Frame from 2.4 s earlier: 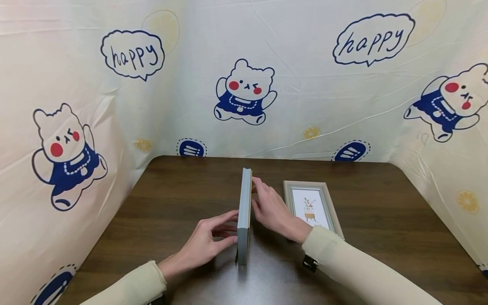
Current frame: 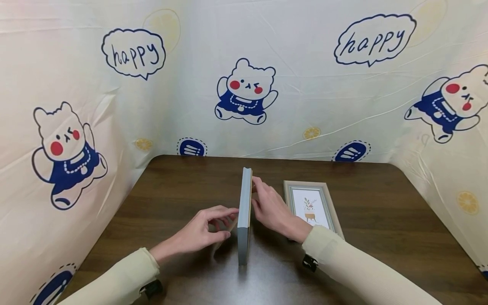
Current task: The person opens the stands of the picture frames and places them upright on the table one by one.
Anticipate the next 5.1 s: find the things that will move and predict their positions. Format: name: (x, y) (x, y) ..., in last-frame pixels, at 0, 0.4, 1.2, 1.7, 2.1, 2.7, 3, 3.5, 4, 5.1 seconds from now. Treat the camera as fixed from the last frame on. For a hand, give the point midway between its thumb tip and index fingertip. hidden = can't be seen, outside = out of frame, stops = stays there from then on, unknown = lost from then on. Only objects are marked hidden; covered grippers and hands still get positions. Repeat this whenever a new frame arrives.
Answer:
cream and blue picture frame with pink flower photo: (245, 214) (244, 214) (242, 214) (240, 214) (239, 214) (234, 214) stops
left hand: (228, 223) (227, 222) (226, 221) (225, 221) (224, 222) (219, 226) (219, 224) (216, 223) (215, 222) (206, 222)
right hand: (243, 190) (242, 189) (241, 188) (238, 188) (236, 190) (233, 192) (232, 192) (231, 192) (231, 193) (238, 201)

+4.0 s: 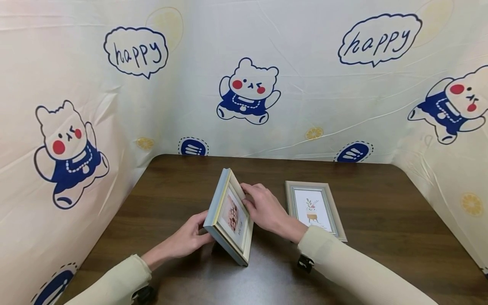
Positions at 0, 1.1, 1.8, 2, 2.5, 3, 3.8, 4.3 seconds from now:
left hand: (217, 223) (209, 223) (217, 234) (220, 236) (221, 238) (221, 237) (218, 235) (215, 225)
right hand: (233, 193) (240, 201) stops

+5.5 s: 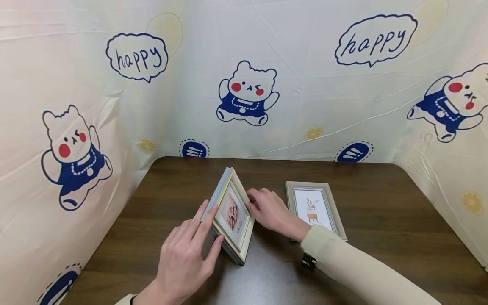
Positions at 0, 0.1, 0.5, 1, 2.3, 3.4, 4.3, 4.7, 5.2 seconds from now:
cream and blue picture frame with pink flower photo: (233, 215) (233, 215) (233, 214) (232, 213) (227, 206) (224, 203) stops
left hand: (212, 222) (212, 221) (213, 221) (208, 216) (193, 197) (186, 181) (188, 170) stops
right hand: (239, 201) (239, 201) (240, 201) (240, 201) (245, 203) (245, 212) (242, 215) stops

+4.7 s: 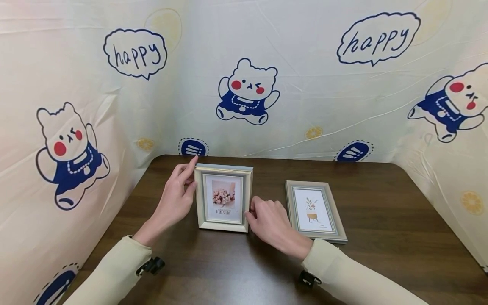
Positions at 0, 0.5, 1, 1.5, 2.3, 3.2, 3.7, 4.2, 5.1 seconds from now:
left hand: (188, 169) (188, 170) (187, 169) (189, 170) (189, 170) (187, 169) (176, 172) (210, 192) (255, 212)
right hand: (243, 215) (242, 215) (243, 214) (243, 214) (244, 212) (244, 212) (249, 210) (263, 210) (273, 211)

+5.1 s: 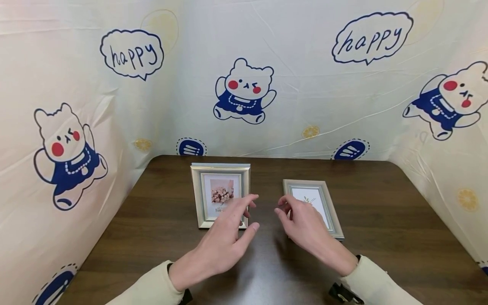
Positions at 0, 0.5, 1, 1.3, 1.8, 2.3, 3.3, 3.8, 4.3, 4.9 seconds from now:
left hand: (252, 210) (263, 215) (271, 213) (275, 211) (278, 206) (280, 201) (281, 199) (283, 203) (284, 205) (285, 207)
right hand: (270, 209) (276, 208) (285, 206) (291, 204) (299, 202) (310, 201) (322, 206) (322, 208) stops

